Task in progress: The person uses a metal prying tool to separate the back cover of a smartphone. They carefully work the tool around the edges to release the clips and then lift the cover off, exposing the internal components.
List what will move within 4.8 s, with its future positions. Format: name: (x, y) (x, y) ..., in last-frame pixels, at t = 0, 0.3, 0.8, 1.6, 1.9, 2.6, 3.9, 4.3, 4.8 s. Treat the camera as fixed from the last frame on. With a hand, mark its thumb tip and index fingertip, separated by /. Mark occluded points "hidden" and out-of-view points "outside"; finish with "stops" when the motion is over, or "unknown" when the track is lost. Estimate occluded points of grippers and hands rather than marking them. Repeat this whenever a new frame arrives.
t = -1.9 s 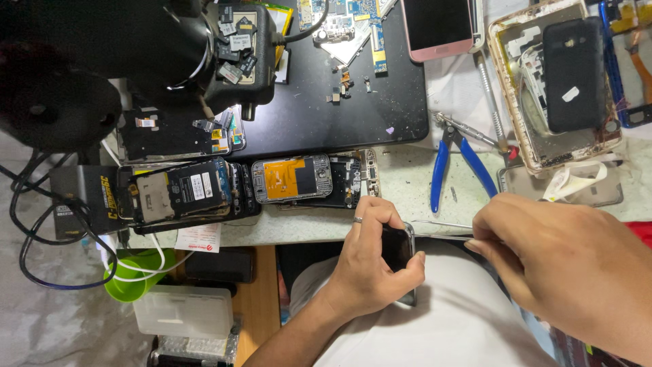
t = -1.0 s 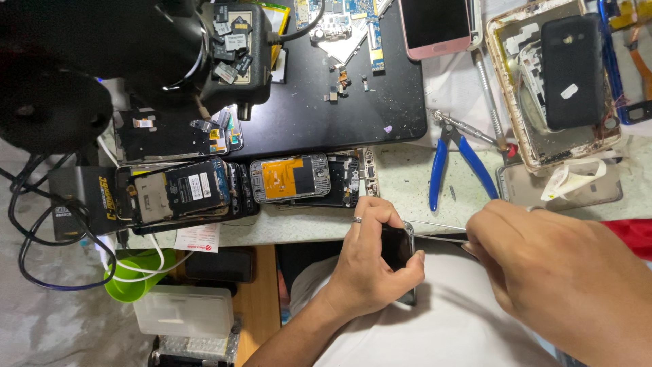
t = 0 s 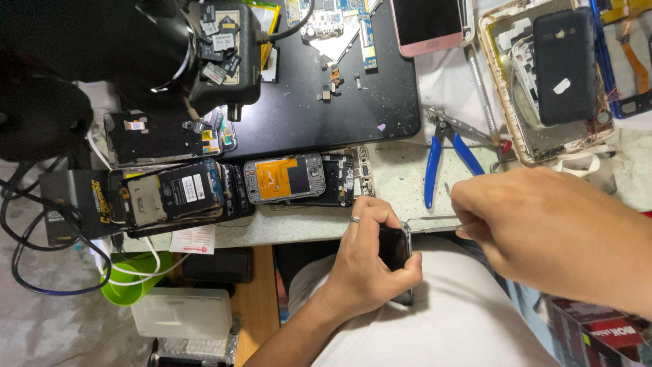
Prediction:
metal prying tweezers: (450, 216) (453, 217) (453, 217) (451, 228) (452, 222) (456, 230) (454, 232) (453, 235) (449, 239)
left hand: (415, 259)/(392, 225) (416, 259)/(392, 224) (416, 259)/(391, 224) (416, 259)/(392, 227) (415, 258)/(390, 224) (412, 256)/(393, 228) (413, 257)/(395, 230) (409, 261)/(396, 233) (402, 264)/(389, 241)
right hand: (467, 231)/(484, 227) (461, 226)/(492, 217) (464, 223)/(488, 216) (460, 236)/(480, 229) (463, 235)/(496, 225) (463, 249)/(481, 232) (459, 245)/(489, 240) (463, 248)/(483, 243) (452, 253)/(479, 248)

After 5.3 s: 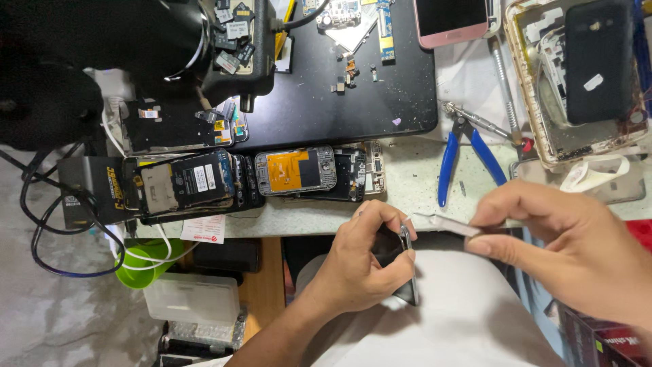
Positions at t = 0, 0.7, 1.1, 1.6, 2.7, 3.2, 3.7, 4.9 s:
metal prying tweezers: (475, 231) (488, 204) (492, 223) (586, 74) (538, 32) (515, 48) (502, 47) (489, 90)
phone display panel with copper backing: (389, 250) (397, 249) (396, 244) (416, 149) (411, 60) (406, 54) (407, 62) (409, 46)
silver phone body with teal interior: (409, 254) (415, 255) (417, 254) (451, 147) (434, 63) (430, 55) (432, 61) (435, 29)
left hand: (406, 254)/(393, 232) (416, 254)/(402, 227) (417, 255)/(395, 213) (455, 218)/(366, 113) (422, 109)/(379, 2) (436, 103)/outside (429, 114)/outside (449, 55)/outside
right hand: (477, 248)/(476, 229) (460, 210)/(484, 197) (456, 227)/(460, 217) (544, 63)/(563, 59) (471, 20)/(462, 37) (447, 48)/(438, 64) (441, 59)/(440, 66) (436, 96)/(438, 88)

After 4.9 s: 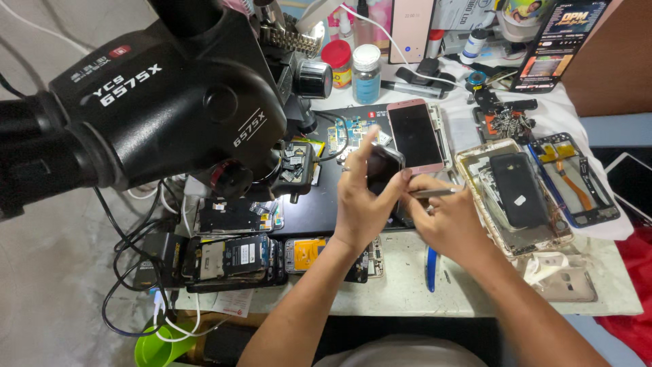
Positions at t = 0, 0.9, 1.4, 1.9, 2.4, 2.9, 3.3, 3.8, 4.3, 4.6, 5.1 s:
metal prying tweezers: (434, 193) (448, 248) (448, 236) (459, 215) (461, 213) (454, 220) (466, 250) (457, 259) (466, 234) (484, 280) (490, 231)
phone display panel with copper backing: (383, 168) (400, 191) (399, 192) (384, 187) (383, 186) (380, 188) (380, 186) (381, 181) (382, 180) (390, 182) (407, 193)
silver phone body with teal interior: (395, 161) (409, 182) (409, 184) (396, 187) (394, 185) (390, 187) (386, 185) (386, 180) (387, 179) (400, 182) (417, 182)
left hand: (405, 173)/(374, 128) (422, 197)/(413, 165) (413, 200)/(408, 165) (392, 175)/(375, 141) (390, 173)/(372, 139) (383, 169)/(371, 137) (370, 163)/(363, 139) (364, 159)/(365, 139) (364, 162)/(363, 137) (398, 172)/(362, 133) (424, 203)/(397, 153)
right hand: (404, 196)/(405, 191) (411, 222)/(414, 211) (414, 222)/(413, 212) (416, 208)/(414, 210) (416, 208)/(415, 213) (413, 213)/(412, 212) (427, 231)/(425, 223) (415, 227)/(421, 220) (427, 223)/(421, 217) (438, 237)/(446, 232) (442, 203)/(448, 195)

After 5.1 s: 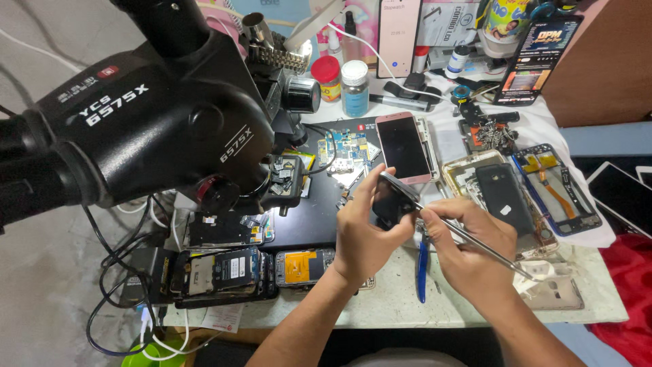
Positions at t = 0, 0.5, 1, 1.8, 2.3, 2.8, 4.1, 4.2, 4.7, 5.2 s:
metal prying tweezers: (474, 241) (487, 219) (496, 200) (484, 217) (504, 214) (490, 226) (441, 202) (440, 202) (451, 221) (437, 219)
phone display panel with copper backing: (392, 204) (401, 213) (406, 213) (409, 213) (396, 204) (378, 205) (376, 212) (375, 212) (337, 187) (342, 187)
silver phone body with teal interior: (402, 193) (411, 201) (419, 203) (420, 206) (409, 202) (399, 204) (399, 205) (398, 205) (369, 210) (374, 217)
left hand: (409, 214)/(382, 164) (416, 222)/(391, 173) (418, 224)/(400, 177) (426, 228)/(404, 179) (409, 211)/(391, 168) (395, 195)/(390, 170) (373, 190)/(387, 175) (375, 187)/(389, 172) (349, 177)/(377, 162) (362, 187)/(385, 165)
right hand: (426, 213)/(432, 205) (443, 213)/(438, 210) (451, 205)/(444, 205) (451, 219)/(442, 222) (472, 206)/(464, 210) (463, 219)/(452, 223) (409, 212)/(411, 208) (409, 211)/(412, 209) (419, 231)/(416, 223) (405, 237)/(404, 232)

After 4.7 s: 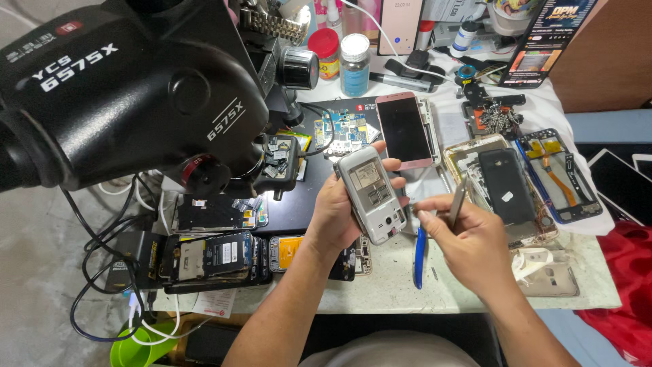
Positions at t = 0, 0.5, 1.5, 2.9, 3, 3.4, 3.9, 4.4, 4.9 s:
metal prying tweezers: (456, 207) (442, 205) (444, 194) (424, 262) (432, 257) (435, 245) (441, 252) (451, 208) (408, 221)
phone display panel with copper backing: (339, 169) (344, 169) (379, 175) (384, 207) (382, 201) (382, 202) (386, 217) hidden hidden
silver phone body with teal interior: (372, 195) (377, 202) (409, 201) (399, 207) (398, 203) (397, 199) (393, 215) (380, 238) (378, 243)
left hand: (352, 159)/(381, 144) (366, 170)/(390, 148) (394, 171)/(396, 158) (380, 191)/(386, 167) (385, 201)/(360, 164) (400, 214)/(377, 166) (392, 226)/(374, 173) (356, 219)/(376, 180) (355, 220)/(380, 188)
right hand: (423, 217)/(419, 209) (408, 223)/(407, 217) (421, 175)/(414, 179) (401, 215)/(409, 199) (404, 221)/(407, 202) (409, 221)/(408, 207) (403, 240)/(402, 215) (435, 222)/(425, 205) (420, 240)/(403, 209)

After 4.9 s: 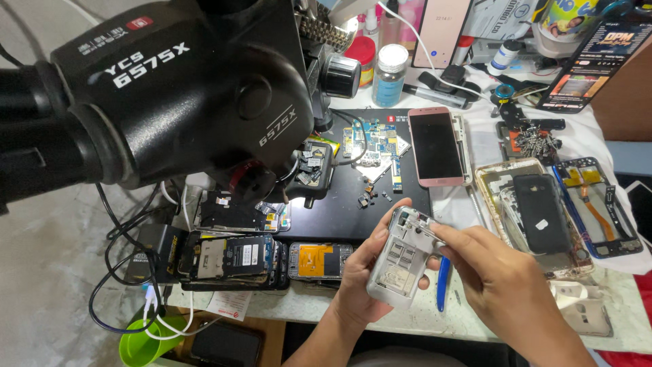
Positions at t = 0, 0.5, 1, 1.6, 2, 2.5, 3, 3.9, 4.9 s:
metal prying tweezers: (438, 238) (428, 234) (445, 234) (481, 250) (503, 259) (496, 252) (495, 252) (490, 253) (465, 253)
phone display panel with copper backing: hidden hidden (395, 252) (400, 252) (398, 256) (375, 257) (297, 282) (218, 249) (225, 248)
silver phone body with teal interior: (402, 257) (405, 259) (416, 261) (439, 238) (444, 240) (441, 232) (441, 232) (435, 235) (407, 250)
left hand: (381, 232)/(407, 202) (388, 236)/(415, 205) (403, 240)/(415, 205) (377, 218)/(400, 203) (378, 220)/(400, 207) (358, 221)/(368, 202) (275, 261)/(276, 240) (201, 247)/(179, 247) (395, 257)/(399, 236)
right hand: (448, 258)/(434, 225) (457, 263)/(435, 228) (462, 256)/(454, 232) (463, 272)/(467, 252) (485, 266)/(475, 253) (480, 259)/(468, 250) (479, 257)/(468, 250) (475, 258)/(465, 250) (458, 266)/(448, 245)

